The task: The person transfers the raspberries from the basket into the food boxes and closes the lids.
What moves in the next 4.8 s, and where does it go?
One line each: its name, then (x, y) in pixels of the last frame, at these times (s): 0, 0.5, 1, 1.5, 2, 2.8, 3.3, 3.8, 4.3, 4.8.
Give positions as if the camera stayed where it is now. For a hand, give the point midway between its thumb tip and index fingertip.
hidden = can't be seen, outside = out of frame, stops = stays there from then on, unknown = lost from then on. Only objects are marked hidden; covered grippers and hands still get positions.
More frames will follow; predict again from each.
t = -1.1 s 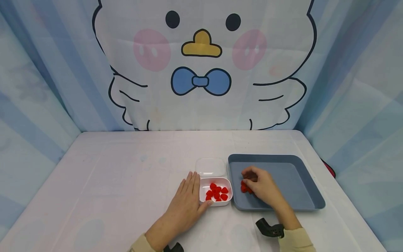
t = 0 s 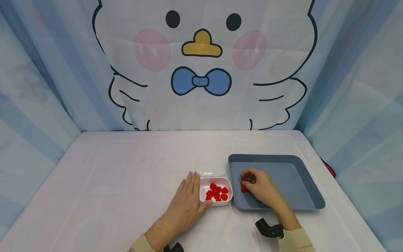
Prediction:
red raspberry: (243, 183) (244, 179) (243, 175) (238, 174) (227, 179) (214, 186) (207, 199) stops
right hand: (243, 179) (243, 176) (243, 171) (238, 171) (227, 177) (218, 183) (221, 180) (229, 175) (240, 171) (246, 172)

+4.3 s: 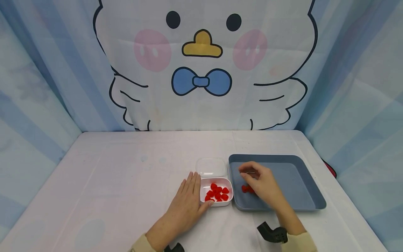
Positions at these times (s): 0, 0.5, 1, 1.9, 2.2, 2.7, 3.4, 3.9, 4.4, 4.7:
red raspberry: hidden (250, 184) (250, 184) (250, 184) (250, 183) (249, 180) (244, 174) (236, 177) (229, 179) (225, 180)
right hand: (240, 171) (247, 172) (249, 176) (249, 180) (250, 180) (250, 175) (246, 171) (236, 174) (229, 176) (225, 177)

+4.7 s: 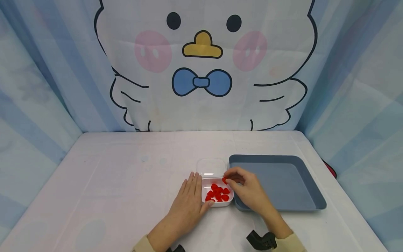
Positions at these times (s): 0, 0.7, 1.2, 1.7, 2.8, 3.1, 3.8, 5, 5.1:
red raspberry: (225, 180) (221, 190) stops
red raspberry: hidden hidden hidden hidden (258, 188) (258, 188) (257, 187) (253, 175) (251, 175)
right hand: (226, 178) (225, 178) (233, 174) (240, 173) (254, 177) (257, 180) (257, 182) (253, 171) (251, 171)

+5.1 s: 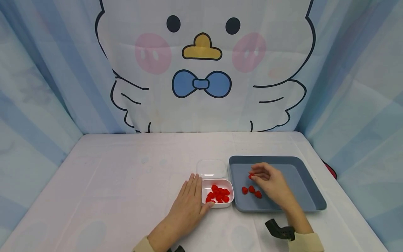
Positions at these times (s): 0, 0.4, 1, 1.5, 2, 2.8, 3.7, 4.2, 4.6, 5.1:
red raspberry: (251, 176) (244, 176) (234, 179) (228, 182) (228, 190) stops
right hand: (251, 172) (244, 172) (234, 176) (228, 179) (228, 180) (242, 174) (251, 176) (251, 182) stops

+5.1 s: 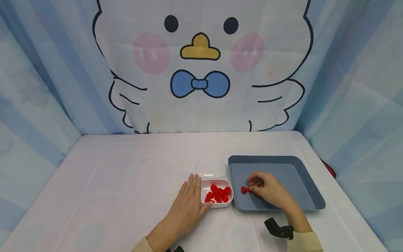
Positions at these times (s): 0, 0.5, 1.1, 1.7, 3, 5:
red raspberry: (250, 189) (250, 187) (244, 179) (235, 178) (222, 186) (222, 186)
right hand: (248, 184) (249, 182) (243, 176) (235, 175) (232, 174) (240, 186)

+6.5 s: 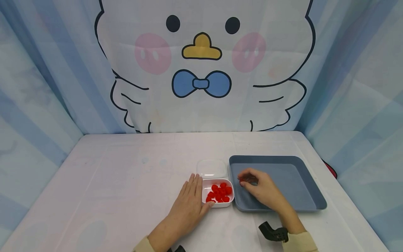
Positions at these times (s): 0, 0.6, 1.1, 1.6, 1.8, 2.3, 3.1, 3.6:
red raspberry: (242, 183) (233, 181) (223, 186) (216, 192) stops
right hand: (239, 180) (233, 179) (224, 183) (218, 187) (217, 188) (221, 185) (239, 178) (247, 180)

